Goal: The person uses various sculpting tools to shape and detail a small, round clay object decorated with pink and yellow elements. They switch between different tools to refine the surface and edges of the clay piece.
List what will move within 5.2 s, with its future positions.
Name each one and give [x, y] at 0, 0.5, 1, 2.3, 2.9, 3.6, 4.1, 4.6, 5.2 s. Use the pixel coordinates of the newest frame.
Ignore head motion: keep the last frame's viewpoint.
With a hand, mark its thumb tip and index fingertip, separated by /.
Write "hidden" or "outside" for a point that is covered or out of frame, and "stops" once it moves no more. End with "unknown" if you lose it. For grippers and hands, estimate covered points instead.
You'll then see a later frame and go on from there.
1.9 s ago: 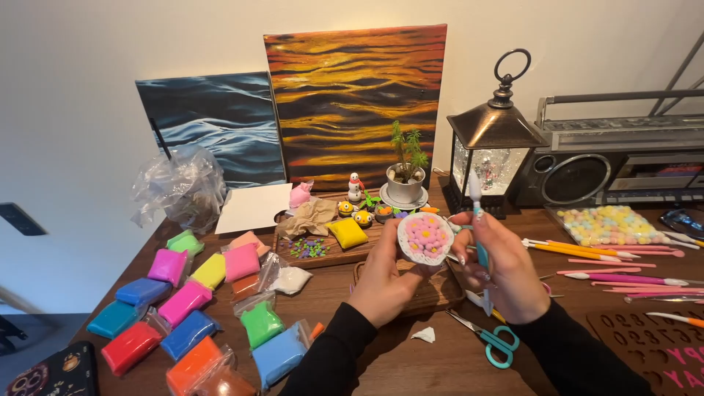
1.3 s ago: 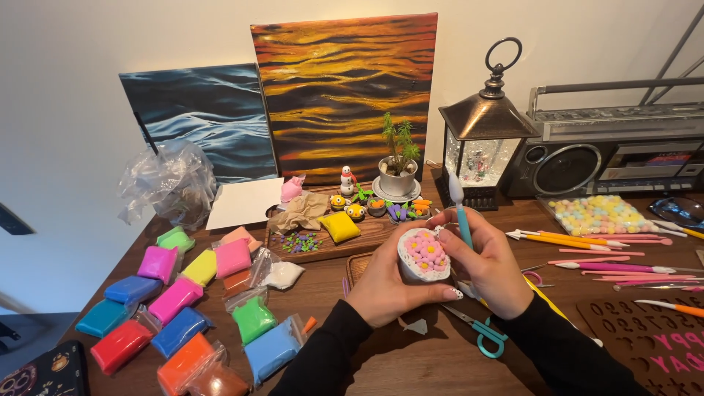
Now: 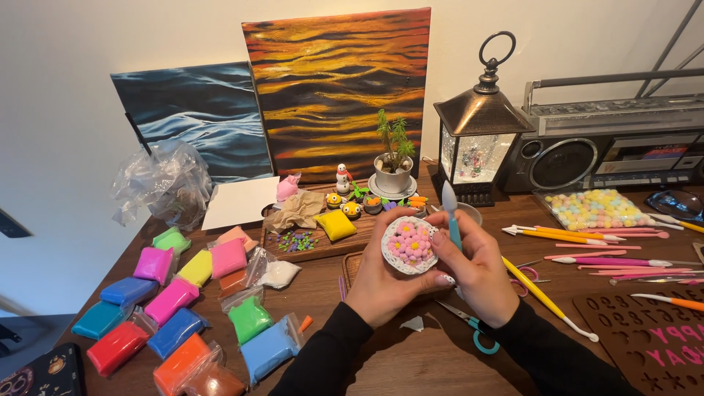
round clay bouquet with pink flowers: [410, 244] [410, 243] [402, 245] [374, 211] [383, 228] [401, 239] [407, 242] [401, 239] [394, 239]
teal sculpting tool with white tips: [455, 236] [461, 230] [440, 246] [431, 236] [500, 262] [511, 300] stops
orange-yellow spade-tipped sculpting tool: [490, 328] [490, 328] [490, 328] [490, 328] [490, 328] [490, 328] [491, 315] [579, 256] [552, 284]
left hand: [458, 283]/[422, 214] [449, 275]/[423, 219] [433, 266]/[396, 219] [400, 233]/[378, 197] [415, 256]/[393, 220] [434, 269]/[421, 245] [437, 279]/[423, 239] [429, 270]/[418, 232] [428, 272]/[412, 236]
right hand: [433, 229]/[425, 218] [432, 228]/[430, 217] [393, 296]/[405, 214] [442, 234]/[437, 242] [508, 271]/[506, 270] [541, 286]/[548, 285] [523, 337]/[534, 331] [586, 277]/[598, 286] [598, 234]/[595, 233]

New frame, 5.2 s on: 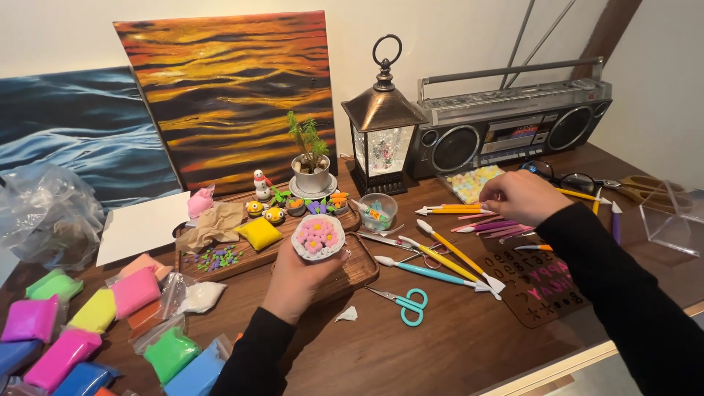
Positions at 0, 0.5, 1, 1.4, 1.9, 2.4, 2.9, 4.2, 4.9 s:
round clay bouquet with pink flowers: [318, 238] [314, 236] [314, 235] [316, 235] [315, 235] [320, 237] [322, 238] [333, 247] [338, 252]
magenta sculpting tool with white tips: [492, 225] [492, 225] [483, 228] [497, 175] [464, 236] stops
thin pink sculpting stick: hidden hidden hidden hidden hidden [494, 195] [393, 221] [398, 219] [400, 211]
left hand: [353, 263]/[334, 233] [350, 260]/[332, 232] [349, 258]/[331, 232] [348, 255]/[334, 225] [351, 258]/[332, 231] [351, 259]/[341, 230] [349, 261]/[338, 228] [355, 275]/[355, 237] [356, 282]/[359, 244]
right hand: [486, 204]/[484, 204] [467, 203]/[463, 204] [496, 224]/[491, 224] [494, 176]/[491, 177] [505, 208]/[499, 204] [502, 199]/[509, 196] [368, 244]/[366, 241] [363, 246]/[372, 252] [369, 244]/[373, 248]

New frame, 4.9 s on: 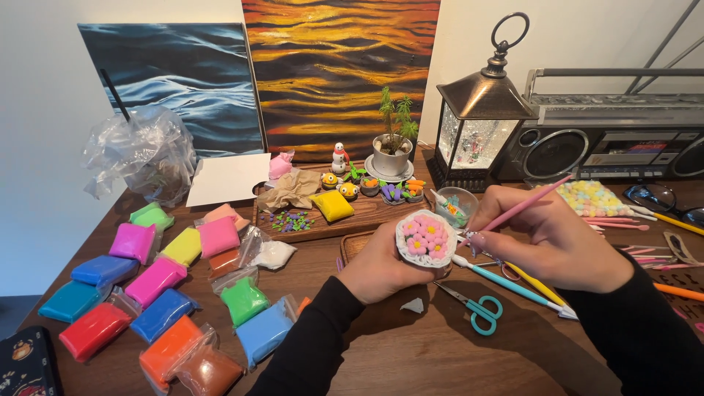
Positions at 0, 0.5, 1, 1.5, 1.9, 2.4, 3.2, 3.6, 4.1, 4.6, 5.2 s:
round clay bouquet with pink flowers: [425, 240] [432, 248] [437, 257] [442, 270] [446, 273] [451, 280] [454, 285] [453, 288] [453, 295] [456, 300] [460, 308]
thin pink sculpting stick: [517, 209] [524, 204] [513, 216] [512, 220] [521, 218] [506, 232] [510, 221] [534, 204] [526, 205] [506, 232] [493, 249]
left hand: [442, 275]/[448, 236] [448, 285]/[455, 241] [449, 295]/[461, 247] [447, 306]/[466, 257] [457, 313]/[474, 258] [455, 315]/[471, 280] [454, 322]/[473, 279] [454, 326]/[462, 282] [459, 330]/[482, 265] [460, 336]/[481, 292] [460, 342]/[483, 309]
right hand: [472, 238]/[474, 244] [483, 237]/[484, 242] [471, 255]/[473, 259] [476, 253]/[474, 260] [481, 251]/[480, 257] [479, 253]/[476, 260] [483, 243]/[485, 251] [491, 233]/[479, 241] [484, 232]/[481, 247] [470, 256]/[449, 267] [459, 274]/[450, 289]

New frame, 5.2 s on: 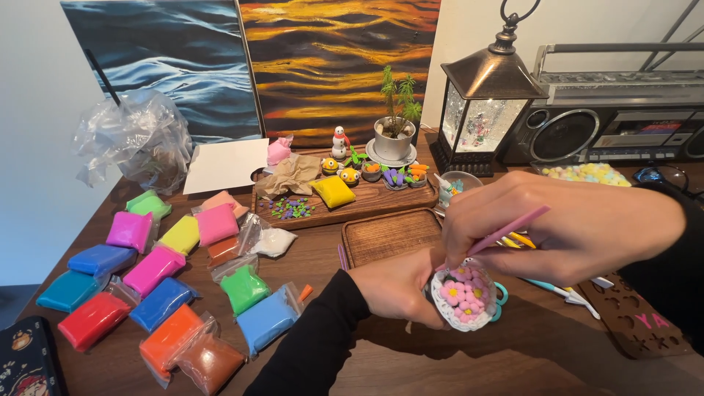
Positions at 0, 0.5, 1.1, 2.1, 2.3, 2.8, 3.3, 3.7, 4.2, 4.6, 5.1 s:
round clay bouquet with pink flowers: [463, 295] [433, 220] [431, 224] [437, 231] [434, 227] [443, 241] [425, 228] [418, 222] [429, 234] [417, 228] [408, 206]
thin pink sculpting stick: [500, 234] [587, 238] [499, 245] [510, 240] [547, 236] [526, 240] [596, 158] [515, 195] [510, 198] [498, 226] [507, 225]
left hand: [463, 330]/[487, 296] [454, 256]/[444, 208] [459, 257]/[443, 212] [463, 261]/[455, 222] [458, 262]/[453, 221] [468, 277]/[469, 235] [459, 255]/[443, 214] [434, 241]/[433, 207] [451, 254]/[443, 223] [411, 232]/[408, 220] [425, 220]/[393, 200]
right hand: [464, 261]/[454, 277] [538, 242]/[504, 253] [470, 253]/[472, 263] [481, 252]/[488, 266] [502, 253]/[525, 265] [500, 257]/[505, 269] [564, 160]/[541, 145] [498, 178]/[480, 179] [483, 192]/[475, 198] [476, 220]/[473, 231] [480, 221]/[481, 218]

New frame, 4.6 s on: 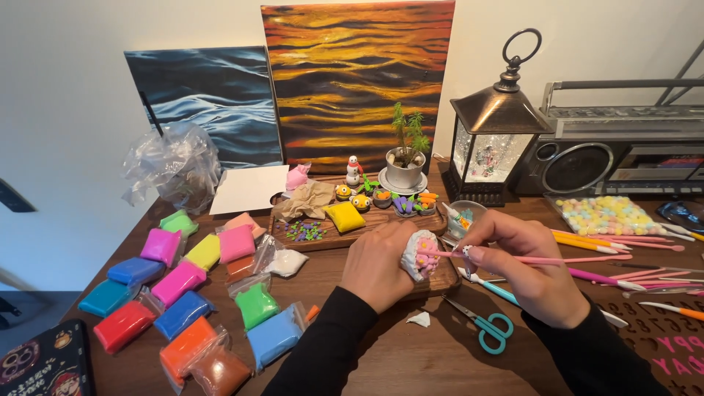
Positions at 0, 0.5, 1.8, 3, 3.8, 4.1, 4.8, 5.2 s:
round clay bouquet with pink flowers: [420, 255] [411, 234] [402, 228] [399, 228] [401, 228] stops
thin pink sculpting stick: [493, 257] [501, 257] hidden hidden hidden hidden [566, 253] [566, 253]
thin metal sculpting tool: [472, 255] [472, 255] [472, 255] [484, 253] [506, 205] [517, 195] [494, 270] [493, 269]
left hand: [414, 259]/[411, 247] [427, 248]/[396, 227] [420, 242]/[400, 225] [419, 245]/[399, 224] [420, 248]/[403, 224] [420, 247]/[406, 227] [417, 249]/[404, 228] [418, 250]/[401, 232]
right hand: [470, 251]/[469, 261] [475, 252]/[476, 249] [487, 242]/[491, 173] [511, 267]/[511, 260] [508, 180]/[519, 162] [529, 203]/[512, 171] [437, 258]/[433, 253] [436, 258]/[431, 253]

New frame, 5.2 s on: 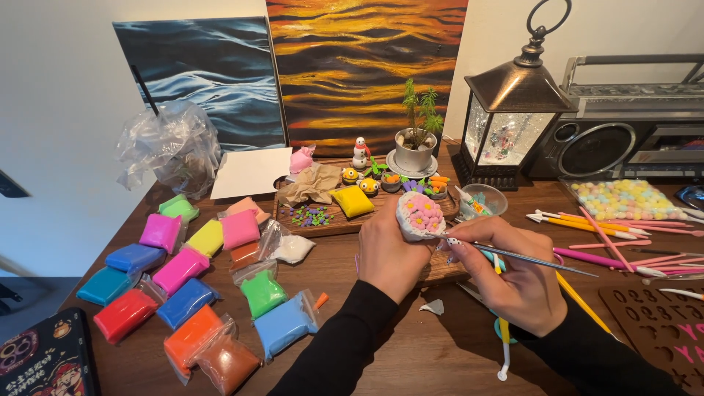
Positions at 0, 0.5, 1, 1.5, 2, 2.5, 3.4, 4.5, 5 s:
thin metal sculpting tool: [517, 256] [508, 270] [495, 290] [523, 273] [528, 265] [522, 270] [526, 280] [572, 246] [578, 248]
left hand: [433, 235]/[415, 217] [435, 233]/[412, 218] [426, 233]/[414, 215] [433, 234]/[415, 217] [437, 232]/[415, 217] [433, 232]/[416, 215] [445, 235]/[428, 201] [467, 248]/[447, 220] [460, 260]/[442, 222]
right hand: [457, 245]/[452, 239] [451, 253]/[447, 249] [444, 259]/[436, 252] [463, 250]/[457, 250] [467, 247]/[461, 247] [460, 249]/[455, 249] [466, 257]/[460, 250] [518, 235]/[513, 233] [527, 242]/[516, 242]

